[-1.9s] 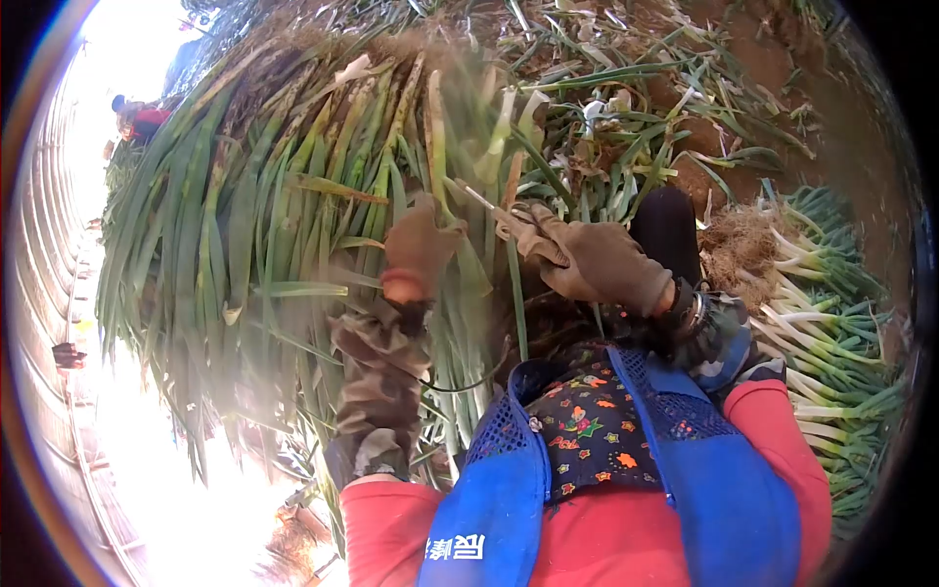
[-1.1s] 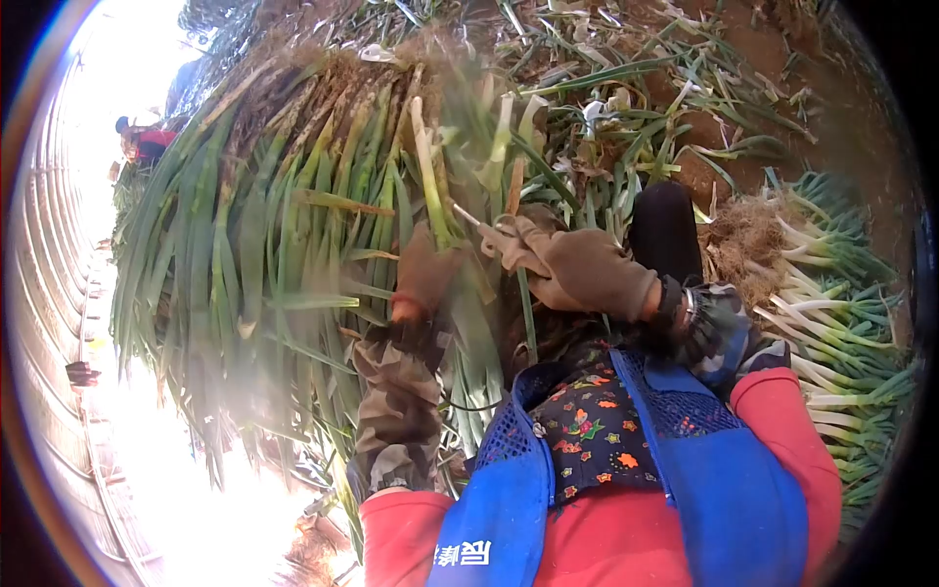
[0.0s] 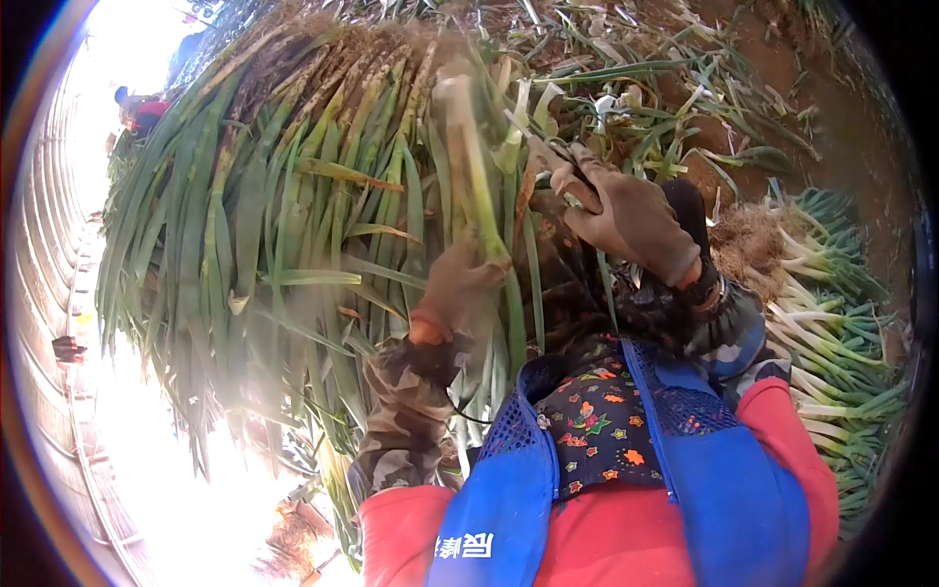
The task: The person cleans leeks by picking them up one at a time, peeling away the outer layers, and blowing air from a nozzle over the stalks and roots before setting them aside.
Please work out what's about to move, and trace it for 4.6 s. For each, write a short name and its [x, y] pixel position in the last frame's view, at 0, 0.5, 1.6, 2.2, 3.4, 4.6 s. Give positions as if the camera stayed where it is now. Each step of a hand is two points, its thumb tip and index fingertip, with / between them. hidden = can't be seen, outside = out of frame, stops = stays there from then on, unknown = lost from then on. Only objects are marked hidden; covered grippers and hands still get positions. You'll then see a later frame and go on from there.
air nozzle with metal tip: [546, 153] [522, 263] [479, 191] [465, 150] hidden [499, 229]
leek with loose pale skin: [493, 247] [499, 218] stops
leek with straight white stalk: [449, 213] [458, 235] [450, 250] [444, 247] [472, 212] [472, 212]
leek with yellowish stalk: hidden hidden hidden hidden [389, 153] [409, 216]
left hand: [494, 254]/[484, 230] [475, 253]/[455, 244] [471, 255]/[455, 233] [463, 250]/[453, 223] [411, 165]/[399, 172] [420, 217]/[411, 218]
right hand: [570, 209]/[575, 148] [564, 307]/[558, 247] [517, 213]/[489, 175] [501, 184]/[490, 147] [563, 230]/[528, 179] [536, 275]/[528, 216]

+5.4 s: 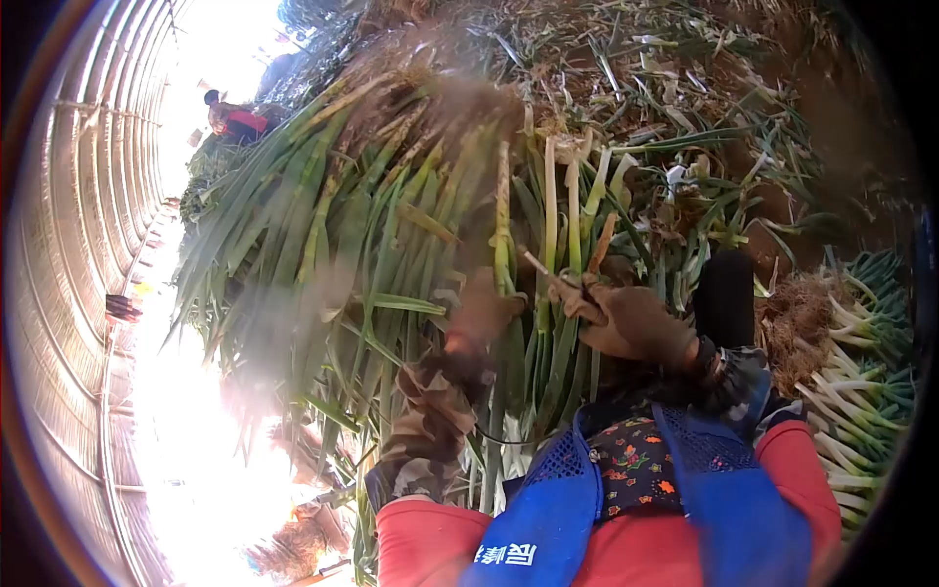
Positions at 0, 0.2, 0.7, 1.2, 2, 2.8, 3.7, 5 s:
air nozzle with metal tip: [565, 289] [556, 300] [574, 278] [569, 302] [576, 305] [551, 210] [629, 264] [568, 289]
leek with yellowish stalk: [505, 282] [510, 289] [522, 314] [528, 326] [527, 325] [526, 329] [556, 261] [556, 261]
left hand: [521, 299]/[501, 282] [529, 312]/[503, 284] [546, 329]/[523, 301] [548, 343]/[530, 319] [553, 341]/[534, 306] [541, 346]/[528, 314] [425, 253]/[388, 231] [440, 257]/[421, 261]
right hand: [589, 330]/[592, 281] [589, 343]/[593, 292] [591, 312]/[599, 262] [596, 328]/[594, 281] [604, 347]/[605, 296] [573, 240]/[553, 216] [640, 310]/[631, 297] [603, 338]/[595, 280]

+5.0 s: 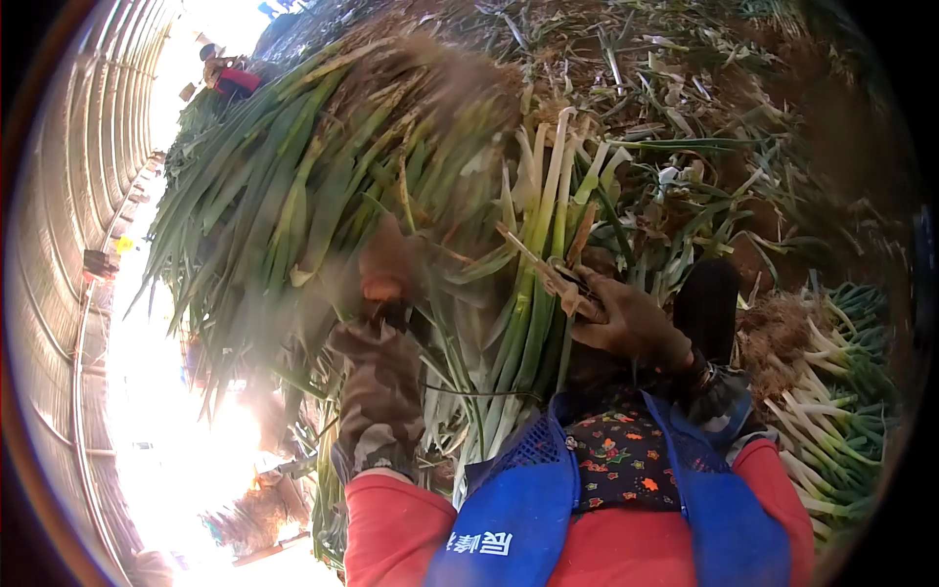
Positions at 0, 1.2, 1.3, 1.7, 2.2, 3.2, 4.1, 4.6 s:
air nozzle with metal tip: [550, 276] [646, 233] [646, 234] [646, 243] [610, 255] [536, 291] [526, 282] [523, 253]
very thin small leek: [428, 286] [593, 43] [593, 43] hidden hidden hidden hidden hidden
slender leek with long leaves: hidden [360, 190] [362, 196] [412, 223] [475, 249] [480, 265] stops
left hand: [420, 230]/[399, 232] [371, 193]/[353, 181] [360, 212]/[349, 202] [418, 238]/[403, 225] [480, 267]/[486, 257] [469, 272]/[476, 265] [461, 252]/[476, 254] [458, 259]/[468, 262]
right hand: [581, 331]/[579, 270] [654, 273]/[646, 259] [652, 277]/[644, 263] [643, 294]/[645, 274] [625, 305]/[627, 257] [570, 331]/[570, 295] [559, 312]/[570, 295] [553, 294]/[558, 270]

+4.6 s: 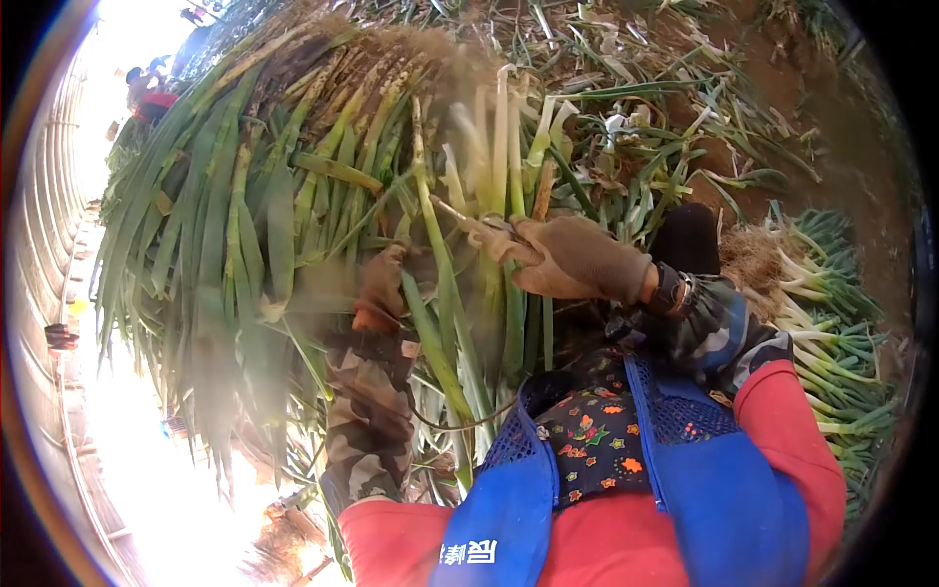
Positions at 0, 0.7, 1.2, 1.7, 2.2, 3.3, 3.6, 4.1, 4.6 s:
air nozzle with metal tip: [484, 232] [505, 196] [484, 177] [485, 172] [546, 200] [498, 269] [494, 253] [502, 252] [457, 198]
slender leek with long leaves: [436, 244] [433, 233] [425, 255] [449, 279] [467, 261] stops
thick leek with brown skin: hidden hidden hidden hidden [237, 219] [406, 249] [408, 256] [424, 272] [427, 276]
left hand: [410, 248]/[421, 250] [428, 198]/[405, 181] [448, 250]/[430, 232] [469, 283]/[460, 254] [287, 216]/[260, 206] [424, 255]/[416, 242] [421, 261]/[413, 244] [441, 277]/[424, 238] [451, 287]/[437, 254]
right hand: [525, 271]/[526, 244] [530, 225]/[539, 196] [504, 210]/[510, 180] [504, 198]/[512, 168] [563, 238]/[560, 187] [547, 314]/[533, 283] [535, 294]/[525, 263] [539, 296]/[537, 259] [497, 218]/[498, 197]

